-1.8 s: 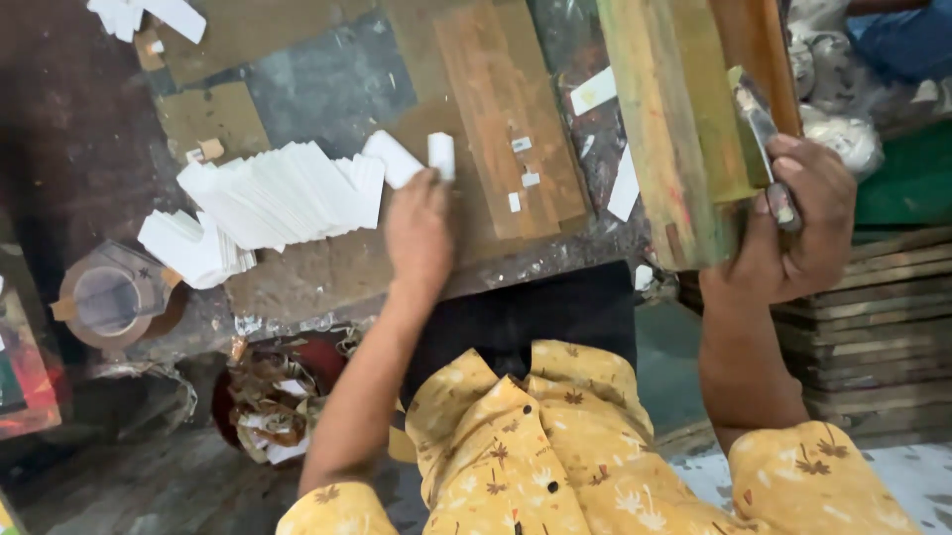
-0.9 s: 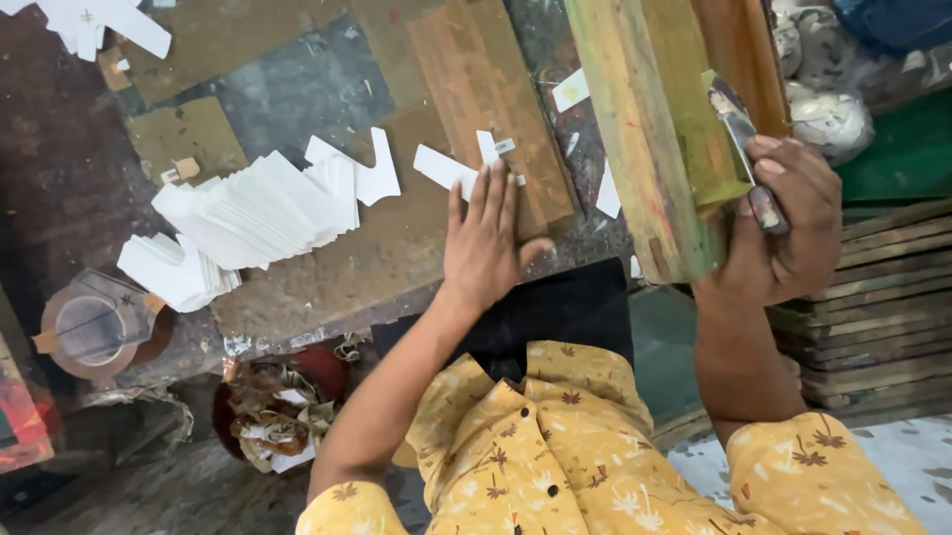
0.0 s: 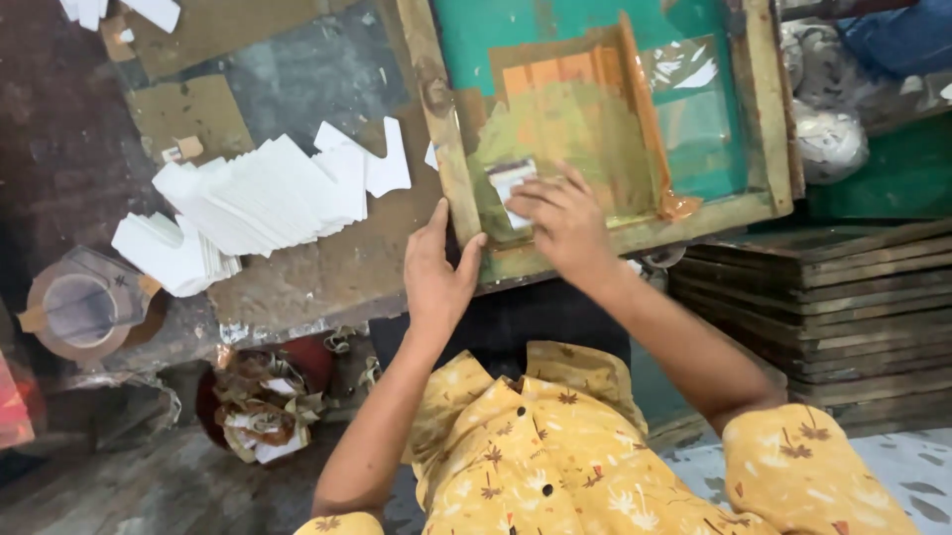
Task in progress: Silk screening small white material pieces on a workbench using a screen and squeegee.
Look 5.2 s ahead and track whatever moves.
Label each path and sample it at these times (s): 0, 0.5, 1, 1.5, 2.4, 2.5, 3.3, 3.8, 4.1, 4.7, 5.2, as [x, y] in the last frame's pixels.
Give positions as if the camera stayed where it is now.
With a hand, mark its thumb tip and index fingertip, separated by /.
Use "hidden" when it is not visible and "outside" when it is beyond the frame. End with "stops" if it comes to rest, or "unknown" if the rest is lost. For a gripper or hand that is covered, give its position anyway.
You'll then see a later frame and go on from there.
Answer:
wooden silk screen frame: [598, 116] [627, 130] [686, 128] [677, 131] [592, 118] [599, 123] [648, 127] [679, 125] [679, 122] [694, 128] [696, 127]
small squeegee: [516, 192] [626, 189] [745, 171] [730, 166] [537, 236] [528, 216] [685, 173] [744, 159] [741, 151] [754, 159] [756, 159]
white V-shaped piece: [431, 156] [476, 182] hidden hidden hidden hidden hidden hidden hidden hidden hidden
white V-shaped piece: [379, 169] [379, 169] [377, 164] [450, 159] [432, 158] [432, 158] [432, 158] hidden hidden hidden hidden
white V-shaped piece: hidden hidden hidden hidden hidden hidden hidden [341, 179] [360, 163] [425, 141] [442, 146]
white V-shaped piece: hidden hidden hidden hidden hidden hidden hidden hidden hidden [377, 168] [436, 169]
left hand: [483, 239]/[441, 201] [470, 206]/[449, 169] [390, 141]/[324, 105] [533, 215]/[492, 154] [479, 236]/[443, 205] [486, 241]/[443, 207] [446, 179]/[416, 148] [354, 214]/[338, 184] [404, 190]/[400, 174] [438, 185]/[435, 164] [521, 228]/[487, 182]
right hand: [537, 227]/[511, 210] [644, 226]/[633, 206] [742, 208]/[758, 189] [736, 202]/[747, 182] [564, 254]/[537, 238] [553, 234]/[527, 219] [689, 215]/[692, 191] [751, 207]/[763, 182] [750, 194]/[762, 168] [756, 196]/[776, 173] [760, 189]/[773, 167]

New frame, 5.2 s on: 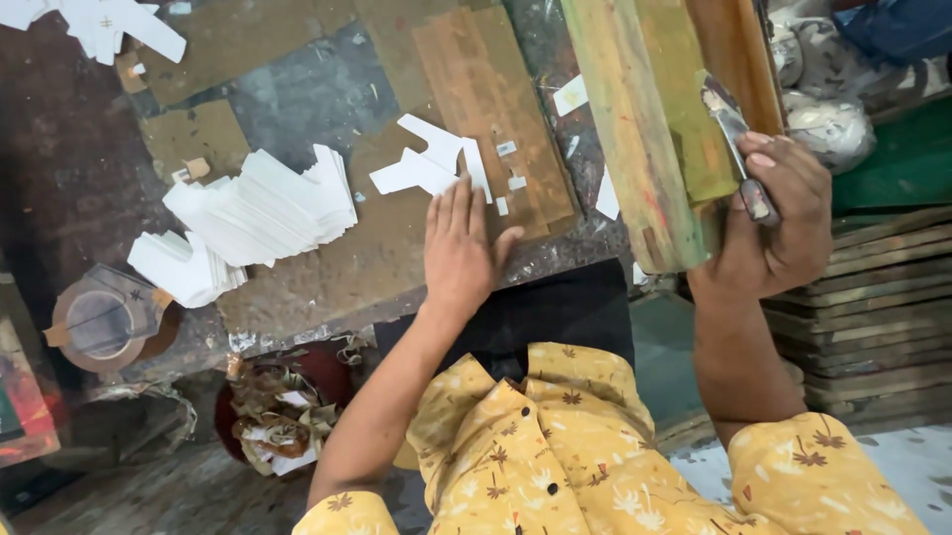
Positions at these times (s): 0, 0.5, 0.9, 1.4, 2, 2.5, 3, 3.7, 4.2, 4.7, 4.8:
wooden silk screen frame: [677, 122] [675, 122] [668, 125] [575, 116] [584, 118] [651, 127] [668, 120] [678, 125] [572, 119] [585, 123] [588, 122]
small squeegee: [738, 152] [736, 153] [726, 153] [539, 228] [516, 234] [699, 182] [738, 157] [742, 157] [527, 245] [513, 234] [523, 222]
white V-shaped piece: [434, 152] [393, 134] [393, 134] [393, 134] [393, 134] [393, 134] [433, 151] [474, 177] [420, 168] stops
white V-shaped piece: [431, 174] [446, 178] [469, 176] [421, 166] [421, 166] [481, 189] hidden hidden hidden hidden hidden
left hand: [517, 230]/[482, 186] [520, 232]/[475, 168] [549, 258]/[511, 189] [473, 232]/[442, 194] [478, 239]/[436, 202] [457, 189]/[430, 161] [474, 205]/[433, 173] [546, 260]/[510, 190] [472, 239]/[431, 208] [479, 240]/[437, 204] [485, 244]/[446, 197]
right hand: [743, 181]/[755, 159] [744, 186]/[754, 160] [735, 185]/[744, 161] [567, 248]/[543, 234] [540, 262]/[514, 243] [707, 214]/[716, 196] [743, 198]/[755, 173] [746, 193]/[760, 168] [551, 259]/[526, 243] [538, 260]/[511, 240] [556, 250]/[528, 231]

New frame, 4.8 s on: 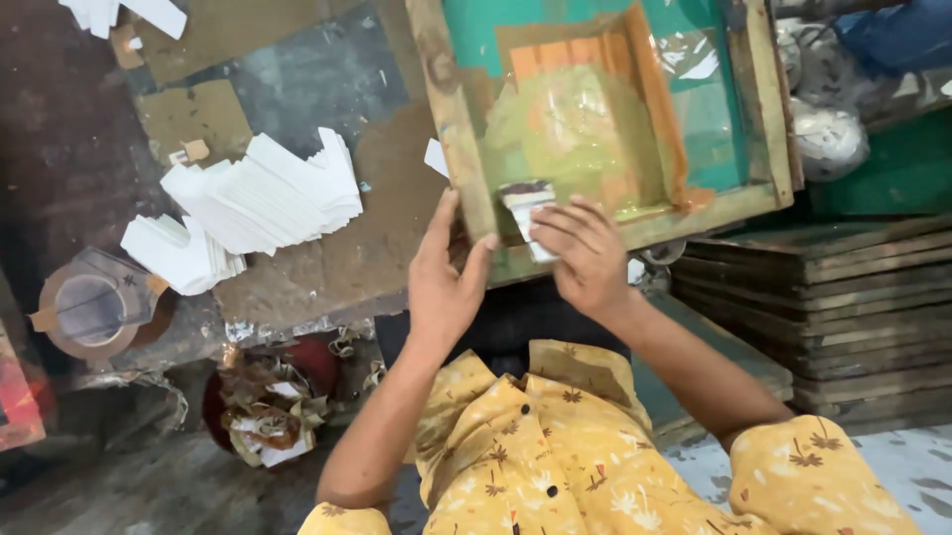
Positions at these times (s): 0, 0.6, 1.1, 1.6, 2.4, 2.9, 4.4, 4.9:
wooden silk screen frame: [604, 116] [708, 123] [688, 119] [700, 128] [599, 117] [616, 120] [701, 127] [645, 128]
small squeegee: [533, 217] [776, 161] [745, 148] [766, 157] [523, 182] [565, 206] [768, 151] [641, 173]
white V-shaped piece: [436, 158] [284, 53] hidden hidden hidden hidden hidden hidden
white V-shaped piece: hidden hidden [412, 160] [483, 167] [443, 156] [443, 156] hidden hidden
white V-shaped piece: hidden hidden hidden hidden hidden hidden [464, 147] [439, 158]
left hand: [494, 238]/[455, 189] [346, 142]/[302, 115] [441, 194]/[425, 166] [568, 243]/[526, 174] [487, 234]/[444, 195] [493, 232]/[466, 185] [544, 210]/[508, 146] [511, 231]/[486, 169]
right hand: [565, 246]/[538, 226] [774, 208]/[791, 186] [748, 184]/[763, 161] [767, 192]/[785, 171] [549, 217]/[522, 200] [599, 235]/[579, 213] [771, 184]/[788, 167] [669, 203]/[660, 178]

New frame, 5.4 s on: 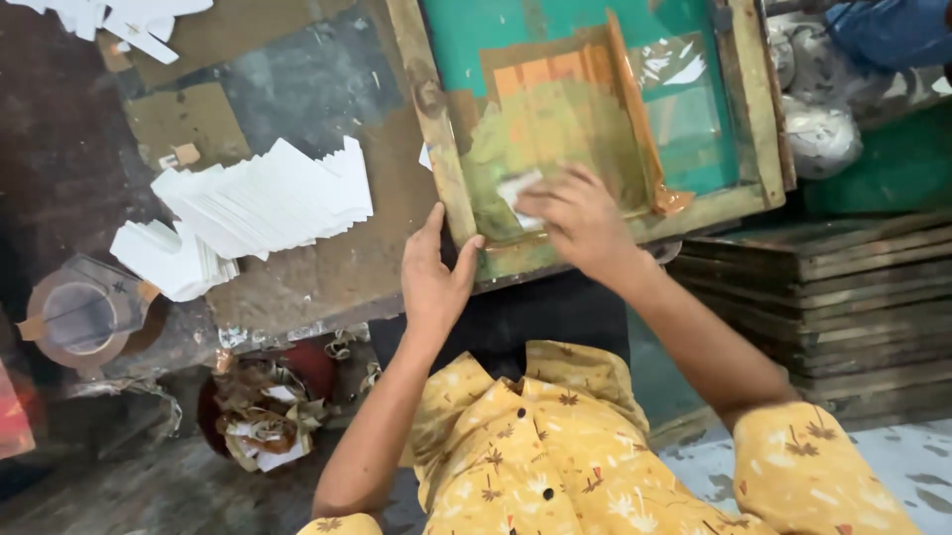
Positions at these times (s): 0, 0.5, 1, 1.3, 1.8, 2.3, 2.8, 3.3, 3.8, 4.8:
wooden silk screen frame: [588, 116] [583, 112] [661, 123] [673, 117] [674, 116] [677, 120] [573, 109] [583, 112] [640, 121] [675, 123]
small squeegee: [522, 198] [520, 214] [725, 157] [737, 152] [733, 148] [735, 153] [529, 237] [510, 228] [681, 174] [739, 157]
white V-shaped piece: [424, 156] [424, 156] [421, 108] hidden hidden hidden hidden hidden hidden hidden
white V-shaped piece: hidden hidden hidden [332, 169] [437, 164] [471, 169] [414, 161] [414, 161] [467, 178] hidden
left hand: [478, 239]/[436, 204] [476, 239]/[441, 194] [382, 141]/[339, 116] [352, 195]/[315, 154] [500, 217]/[461, 168] [551, 247]/[509, 181] [471, 234]/[430, 199] [475, 238]/[433, 202] [441, 175]/[405, 143] [536, 215]/[495, 150]
right hand: [550, 223]/[521, 201] [553, 240]/[526, 219] [726, 202]/[742, 177] [740, 195]/[758, 167] [736, 181]/[750, 155] [741, 187]/[751, 163] [557, 255]/[531, 237] [535, 254]/[508, 234] [690, 208]/[699, 189] [747, 193]/[760, 167]

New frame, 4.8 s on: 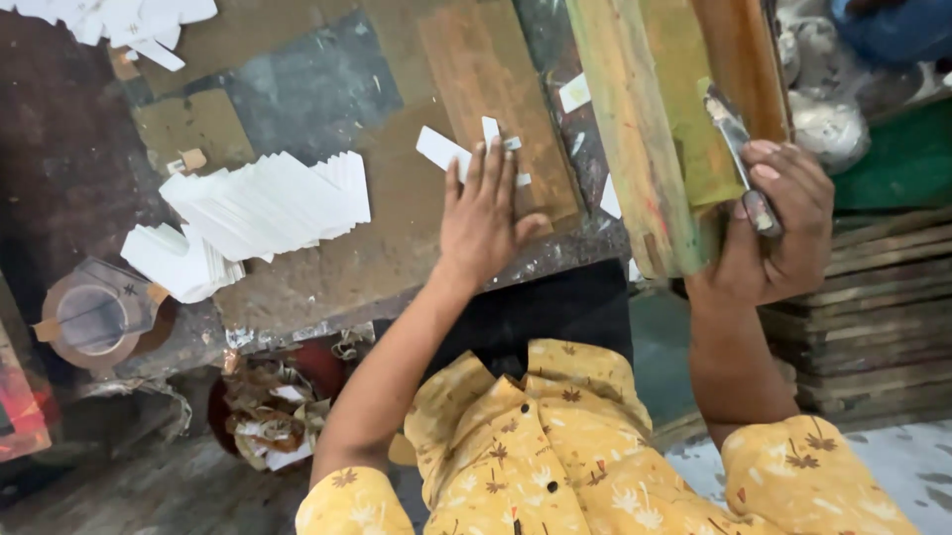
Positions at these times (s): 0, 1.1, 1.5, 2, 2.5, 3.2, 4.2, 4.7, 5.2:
wooden silk screen frame: [678, 126] [587, 113] [609, 124] [674, 120] [662, 123] [665, 127] [592, 115] [607, 124] [676, 127]
small squeegee: [741, 160] [513, 215] [603, 194] [734, 167] [712, 161] [711, 160] [510, 179] [580, 202] [740, 167]
white V-shaped piece: [467, 158] [426, 152] [468, 180] hidden hidden hidden hidden hidden hidden
white V-shaped piece: hidden hidden hidden hidden [441, 168] [477, 169] [434, 165] [434, 165] [218, 38]
left hand: [542, 218]/[503, 155] [479, 237]/[438, 203] [462, 210]/[446, 173] [379, 180]/[309, 158] [523, 220]/[483, 164] [547, 236]/[512, 171] [483, 243]/[439, 206] [483, 235]/[465, 192] [355, 160]/[298, 145]
right hand: [748, 195]/[761, 170] [537, 247]/[511, 229] [625, 217]/[613, 203] [738, 206]/[754, 181] [726, 192]/[732, 170] [719, 187]/[728, 168] [534, 213]/[510, 198] [606, 227]/[591, 208] [739, 206]/[752, 184]

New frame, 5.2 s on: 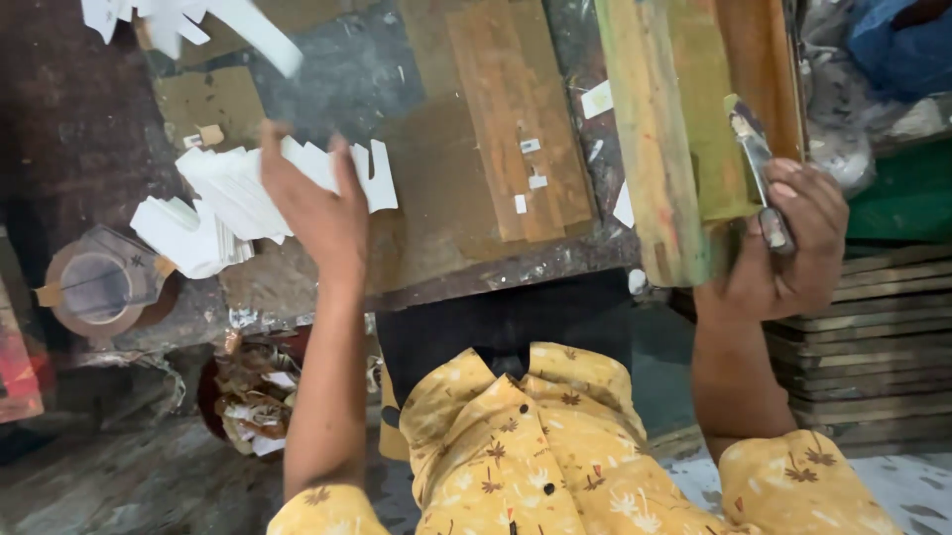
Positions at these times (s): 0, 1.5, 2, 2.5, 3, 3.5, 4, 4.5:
wooden silk screen frame: [696, 131] [608, 123] [610, 119] [688, 126] [692, 124] [694, 126] [698, 129] [654, 128]
small squeegee: [760, 174] [535, 207] [540, 218] [750, 174] [746, 161] [747, 164] [754, 165] [649, 179]
white V-shaped piece: [375, 184] [375, 184] [375, 184] [449, 126] hidden hidden hidden hidden
white V-shaped piece: hidden hidden hidden hidden [442, 179] [386, 148] [457, 154] [498, 167]
left hand: [367, 153]/[310, 136] [495, 237]/[450, 197] [499, 239]/[462, 191] [409, 151]/[386, 138] [515, 240]/[467, 193] [412, 175]/[405, 171] [540, 214]/[501, 150] [515, 227]/[488, 155]
right hand: [757, 213]/[772, 192] [558, 226]/[533, 210] [572, 245]/[548, 223] [741, 208]/[761, 186] [748, 202]/[764, 171] [749, 194]/[766, 173] [759, 193]/[776, 172] [670, 206]/[665, 185]

